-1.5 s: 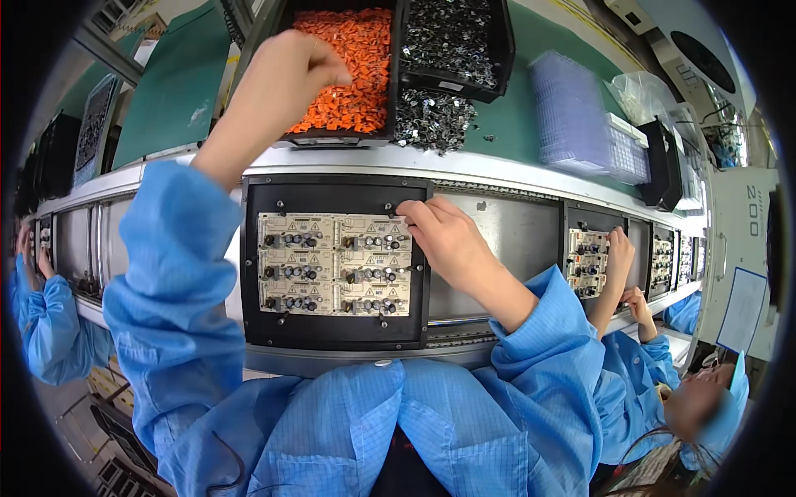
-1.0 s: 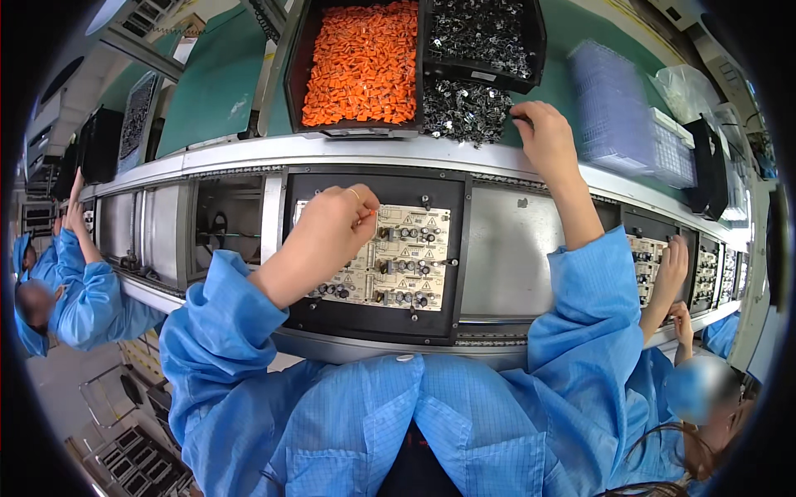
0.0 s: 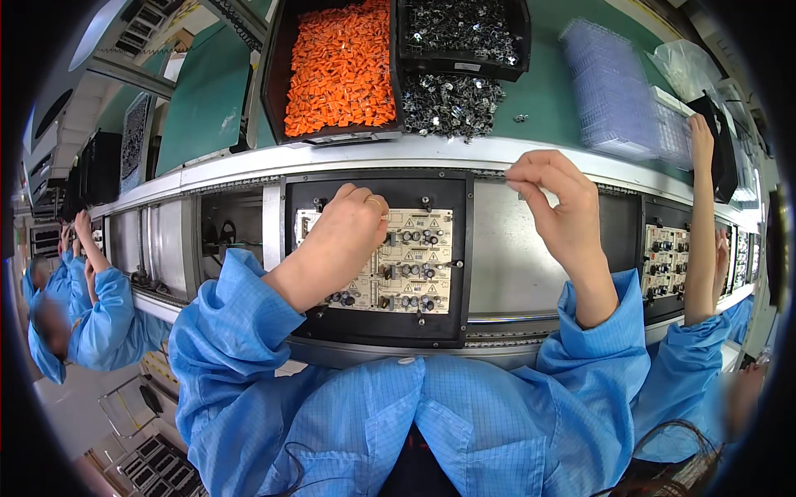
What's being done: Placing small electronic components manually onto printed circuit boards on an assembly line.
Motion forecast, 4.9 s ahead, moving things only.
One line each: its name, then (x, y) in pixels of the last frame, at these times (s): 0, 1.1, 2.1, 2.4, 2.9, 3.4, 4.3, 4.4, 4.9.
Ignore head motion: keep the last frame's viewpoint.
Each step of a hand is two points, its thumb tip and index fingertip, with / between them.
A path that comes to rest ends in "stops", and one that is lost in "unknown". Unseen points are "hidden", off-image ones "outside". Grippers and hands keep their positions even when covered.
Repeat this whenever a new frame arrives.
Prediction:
small orange capacitor: hidden hidden (365, 221) (393, 251) hidden hidden (412, 257) stops
small black and silver component: (509, 179) (439, 240) (462, 240) stops
small black and silver component: hidden hidden (503, 92) (499, 94) (510, 94) (515, 104) (463, 261) (463, 261) (472, 265)
left hand: (380, 225)/(382, 217) (339, 84)/(339, 81) (351, 217)/(356, 209) (390, 261)/(391, 244) (396, 263)/(399, 252) (400, 259)/(401, 254) (325, 61)/(325, 61) (324, 66)/(324, 68) (323, 67)/(321, 60)
right hand: (519, 184)/(514, 174) (457, 255)/(444, 240) (514, 98)/(514, 86) (507, 99)/(504, 92) (520, 101)/(513, 89) (529, 118)/(522, 104) (472, 281)/(465, 261) (471, 280)/(463, 261) (490, 250)/(488, 235)

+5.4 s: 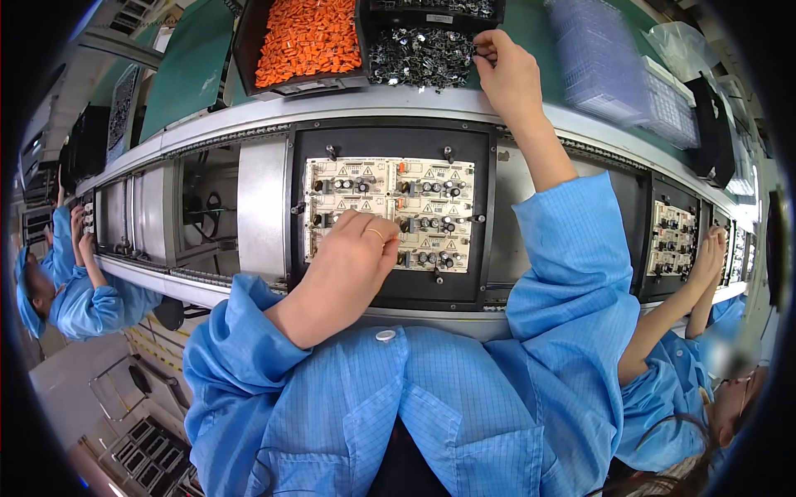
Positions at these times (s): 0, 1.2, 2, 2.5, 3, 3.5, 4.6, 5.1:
small orange capacitor: (397, 239) (454, 243) stops
small orange capacitor: hidden hidden (325, 140) (339, 169) (345, 170) hidden (366, 167) (366, 167)
small orange capacitor: hidden hidden hidden hidden hidden hidden (332, 83) (361, 205)
small black and silver component: (476, 51) (380, 170) (406, 191) (406, 191) (406, 191) (406, 191) hidden hidden
small black and silver component: hidden hidden hidden (474, 42) (496, 51) (453, 147) hidden hidden
left hand: (390, 243)/(394, 232) (308, 18)/(299, 15) (310, 143)/(311, 132) (330, 172)/(331, 162) (339, 171)/(337, 165) (342, 172)/(337, 164) (313, 86)/(318, 81) (353, 212)/(356, 201)
right hand: (478, 57)/(478, 40) (387, 177)/(367, 159) (490, 67)/(490, 53) (481, 46)/(479, 35) (504, 57)/(498, 46) (475, 151)/(460, 135) (474, 75)/(466, 55) (481, 66)/(474, 54)

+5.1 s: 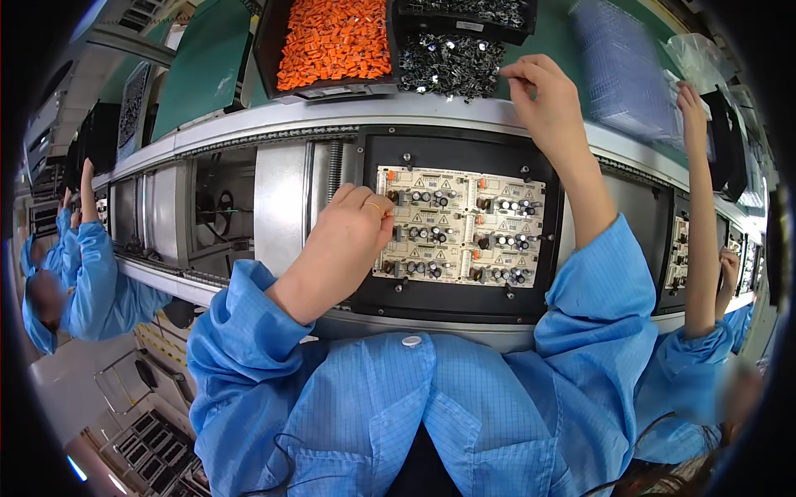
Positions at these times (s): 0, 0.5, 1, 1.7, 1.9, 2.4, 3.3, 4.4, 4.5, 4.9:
black carrier with circuit board panel: (461, 226) (461, 226) (461, 226) (461, 226) (461, 226) (461, 226) (475, 223) (596, 288) (603, 278) outside
small orange capacitor: hidden hidden hidden (350, 71) (380, 201) (406, 248) hidden hidden hidden hidden
small black and silver component: (501, 73) (516, 137) (453, 238) (464, 234) (464, 234) (464, 234) (464, 234) hidden hidden hidden
left hand: (385, 221)/(389, 209) (394, 217)/(395, 210) (348, 19)/(342, 21) (346, 65)/(350, 48) (367, 210)/(372, 198) (398, 259)/(403, 246) (404, 252)/(407, 245) (168, 258)/(166, 247) (176, 268)/(174, 259) (195, 257)/(204, 248)
right hand: (513, 79)/(508, 67) (534, 150)/(523, 135) (464, 255)/(453, 238) (493, 244)/(492, 222) (527, 245)/(539, 223) (551, 285)/(561, 269) (551, 294)/(560, 276) (488, 343)/(497, 330) (494, 331)/(506, 319) unknown

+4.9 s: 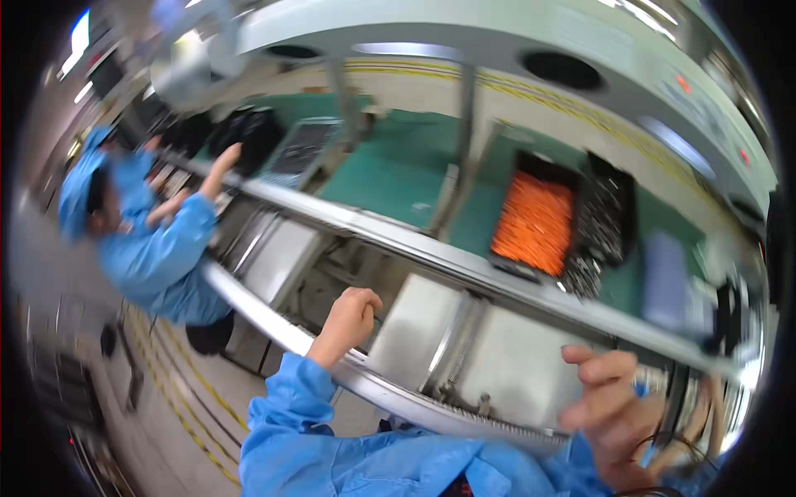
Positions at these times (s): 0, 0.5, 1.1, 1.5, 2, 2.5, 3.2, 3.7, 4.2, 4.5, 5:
black carrier with circuit board panel: (205, 207) (205, 207) (205, 207) (205, 207) (205, 207) (205, 207) (204, 215) (226, 229) (280, 269) (349, 302) (485, 357)
small black and silver component: hidden hidden hidden hidden hidden hidden hidden (614, 323) (612, 336) (568, 382) (562, 403)
left hand: (367, 306)/(379, 305) (454, 327)/(464, 332) (386, 303)/(399, 298) (258, 299)/(255, 291) (265, 311)/(258, 301) (310, 332)/(308, 320) (221, 252)/(202, 240) (250, 282)/(234, 269) (308, 333)/(295, 318) (380, 379)/(380, 361) (530, 427)/(531, 418)
right hand: (602, 493)/(615, 426) (660, 287)/(653, 278) (615, 327)/(618, 323) (614, 321)/(614, 319) (615, 320)/(615, 314) (614, 319)/(615, 314) (613, 314)/(612, 312) (615, 314)/(614, 311) (619, 333)/(618, 323) (573, 383)/(569, 374) (566, 407)/(564, 393)

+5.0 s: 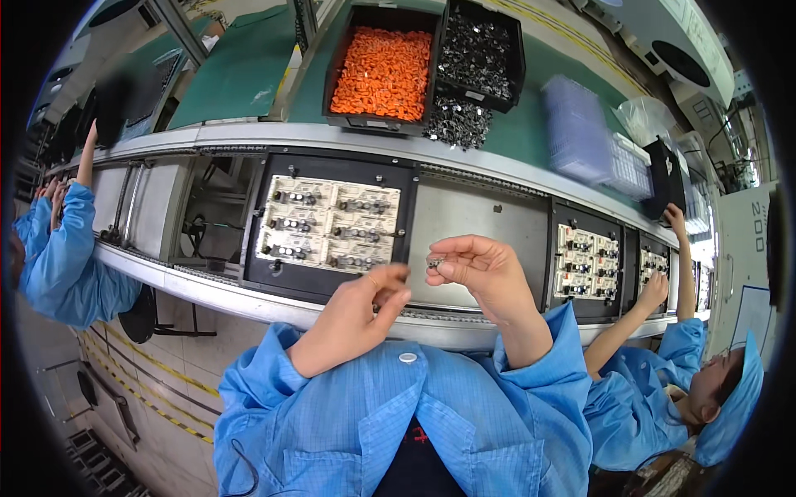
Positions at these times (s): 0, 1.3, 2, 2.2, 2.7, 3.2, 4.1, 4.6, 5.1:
black carrier with circuit board panel: (328, 225) (352, 219) stops
small orange capacitor: hidden hidden hidden hidden (376, 66) (359, 174) (370, 174) stops
small black and silver component: (434, 262) (456, 245) (430, 186) (414, 174) (399, 165) hidden hidden hidden hidden
small black and silver component: hidden hidden hidden hidden hidden (479, 125) (490, 120) (487, 128) (440, 202)
left hand: (404, 303)/(406, 291) (359, 169)/(355, 162) (366, 56)/(367, 54) (365, 50)/(364, 49) (368, 58)/(370, 53) (352, 174)/(355, 167) (364, 173)/(363, 169) (362, 53)/(359, 48) (369, 45)/(368, 43)
right hand: (442, 268)/(434, 249) (461, 251)/(456, 237) (438, 194)/(431, 175) (422, 188)/(413, 164) (416, 182)/(407, 163) (482, 131)/(484, 114) (494, 123)/(492, 113) (493, 130)/(493, 123) (446, 211)/(442, 199)

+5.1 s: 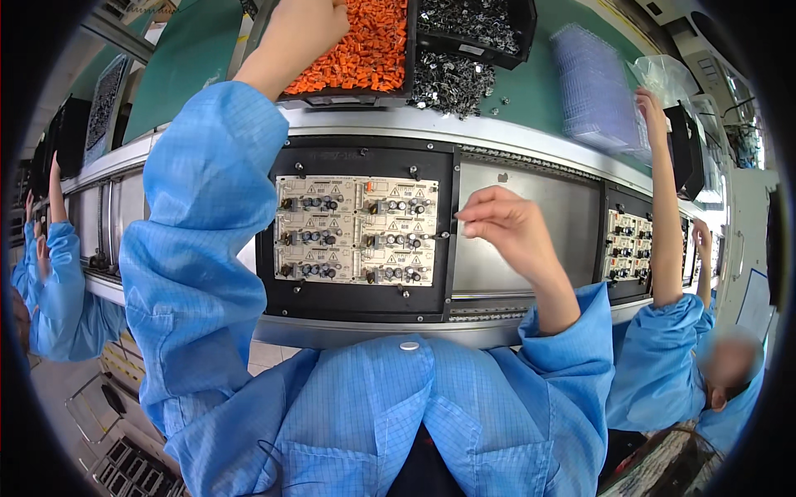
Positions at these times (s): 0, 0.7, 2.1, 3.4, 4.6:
small orange capacitor: hidden (334, 178) (369, 222) (392, 221) (392, 221)
small black and silver component: (459, 217) (424, 212) (456, 210) stops
small black and silver component: hidden hidden (495, 101) (445, 246) (460, 245)
left hand: (337, 11)/(336, 7) (322, 185)/(325, 178) (377, 229)/(377, 221) (323, 18)/(315, 20) (375, 259)/(376, 243)
right hand: (466, 228)/(461, 215) (439, 228)/(428, 209) (504, 106)/(500, 95) (455, 262)/(449, 243) (474, 107)/(472, 88)

